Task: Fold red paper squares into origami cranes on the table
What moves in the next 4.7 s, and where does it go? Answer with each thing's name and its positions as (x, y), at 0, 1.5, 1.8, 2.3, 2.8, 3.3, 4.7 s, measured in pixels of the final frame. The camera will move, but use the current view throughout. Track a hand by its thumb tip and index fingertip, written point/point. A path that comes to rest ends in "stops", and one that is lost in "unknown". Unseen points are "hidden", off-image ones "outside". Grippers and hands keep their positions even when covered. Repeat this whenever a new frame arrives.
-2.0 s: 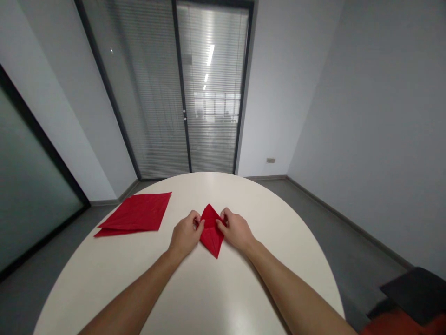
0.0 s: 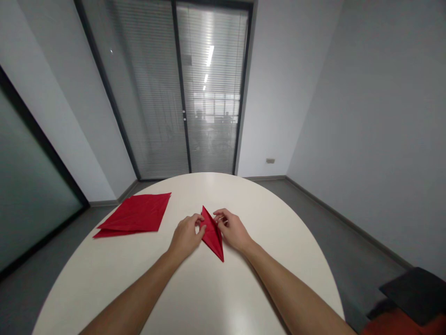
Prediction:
partly folded red paper crane: (212, 233) (206, 225) (208, 226) stops
right hand: (219, 221)/(213, 215) (214, 238)/(203, 225) (213, 234)/(206, 219) (209, 232)/(215, 217) (210, 234)/(214, 218) (212, 232)/(210, 220) (224, 226)/(214, 225)

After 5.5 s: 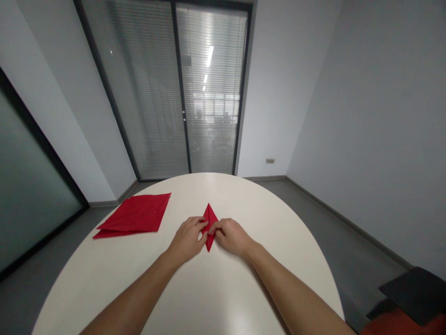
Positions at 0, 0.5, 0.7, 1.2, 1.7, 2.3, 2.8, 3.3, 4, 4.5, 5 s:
left hand: (206, 231)/(210, 224) (207, 242)/(212, 224) (207, 247)/(212, 224) (208, 238)/(212, 223) (209, 240)/(212, 222) (212, 241)/(216, 226) (213, 246)/(215, 227) (210, 243)/(217, 228) (209, 243)/(217, 229) (210, 245)/(218, 228) (211, 239)/(217, 231)
right hand: (220, 233)/(207, 234) (219, 231)/(208, 227) (215, 231)/(208, 228) (211, 249)/(209, 227) (220, 227)/(213, 223) (218, 227)/(214, 225) (218, 229)/(214, 224) (215, 236)/(213, 222) (212, 248)/(212, 218) (218, 227)/(216, 217) (221, 224)/(215, 221)

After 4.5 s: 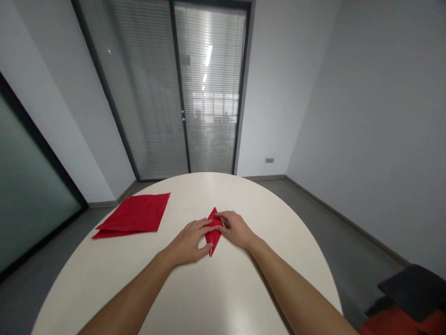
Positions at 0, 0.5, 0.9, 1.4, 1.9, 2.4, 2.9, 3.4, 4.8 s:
partly folded red paper crane: (213, 232) (214, 230) (211, 224) stops
left hand: (210, 245)/(217, 227) (211, 239)/(216, 230) (207, 234)/(210, 228) (204, 230)/(211, 228) (202, 231)/(210, 227) (206, 231)/(210, 226) (207, 231)/(211, 226) (207, 232)/(211, 226) (205, 227)/(210, 223)
right hand: (217, 226)/(215, 216) (220, 223)/(214, 220) (220, 225)/(213, 222) (220, 226)/(212, 224) (221, 225)/(214, 221) (220, 224)/(216, 226) (218, 226)/(217, 227) (228, 227)/(215, 218) (221, 220)/(217, 222)

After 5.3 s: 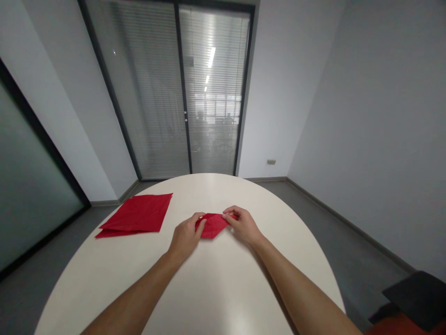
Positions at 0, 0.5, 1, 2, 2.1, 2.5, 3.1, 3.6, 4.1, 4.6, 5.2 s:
left hand: (203, 220)/(205, 216) (203, 225)/(204, 219) (208, 231)/(213, 226) (202, 227)/(208, 225) (202, 227)/(209, 226) (201, 230)/(209, 230) (203, 234)/(213, 231) (203, 231)/(214, 229) (204, 235)/(218, 229) (205, 233)/(214, 226) (204, 227)/(208, 228)
right hand: (223, 216)/(223, 215) (227, 217)/(225, 217) (220, 225)/(215, 219) (225, 223)/(219, 222) (225, 223)/(220, 221) (222, 225)/(216, 226) (215, 233)/(217, 218) (214, 236)/(214, 220) (212, 250)/(213, 219) (213, 244)/(211, 222) (222, 227)/(219, 230)

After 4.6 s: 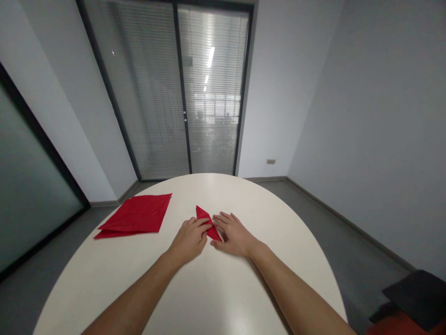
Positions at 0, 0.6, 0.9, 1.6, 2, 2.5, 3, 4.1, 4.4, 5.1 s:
right hand: (212, 244)/(210, 221) (222, 227)/(219, 230) (224, 227)/(217, 227) (205, 245)/(204, 226) (204, 247)/(209, 223) (212, 238)/(220, 219) (210, 236)/(213, 219) (216, 230)/(211, 232) stops

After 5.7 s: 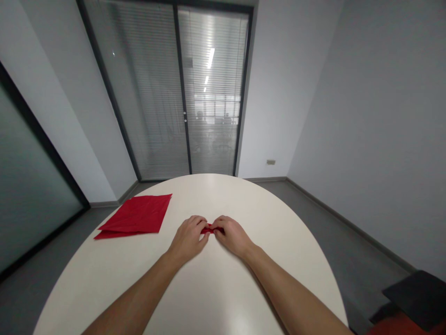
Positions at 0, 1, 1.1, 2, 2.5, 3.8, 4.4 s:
left hand: (207, 231)/(210, 229) (206, 225)/(209, 224) (206, 225)/(209, 220) (205, 231)/(210, 233) (209, 237)/(216, 231) (207, 237)/(212, 223) (203, 231)/(207, 216)
right hand: (217, 230)/(208, 231) (218, 227)/(212, 227) (219, 225)/(213, 225) (215, 234)/(209, 233) (225, 230)/(219, 232) (221, 228)/(219, 214) (218, 231)/(219, 216)

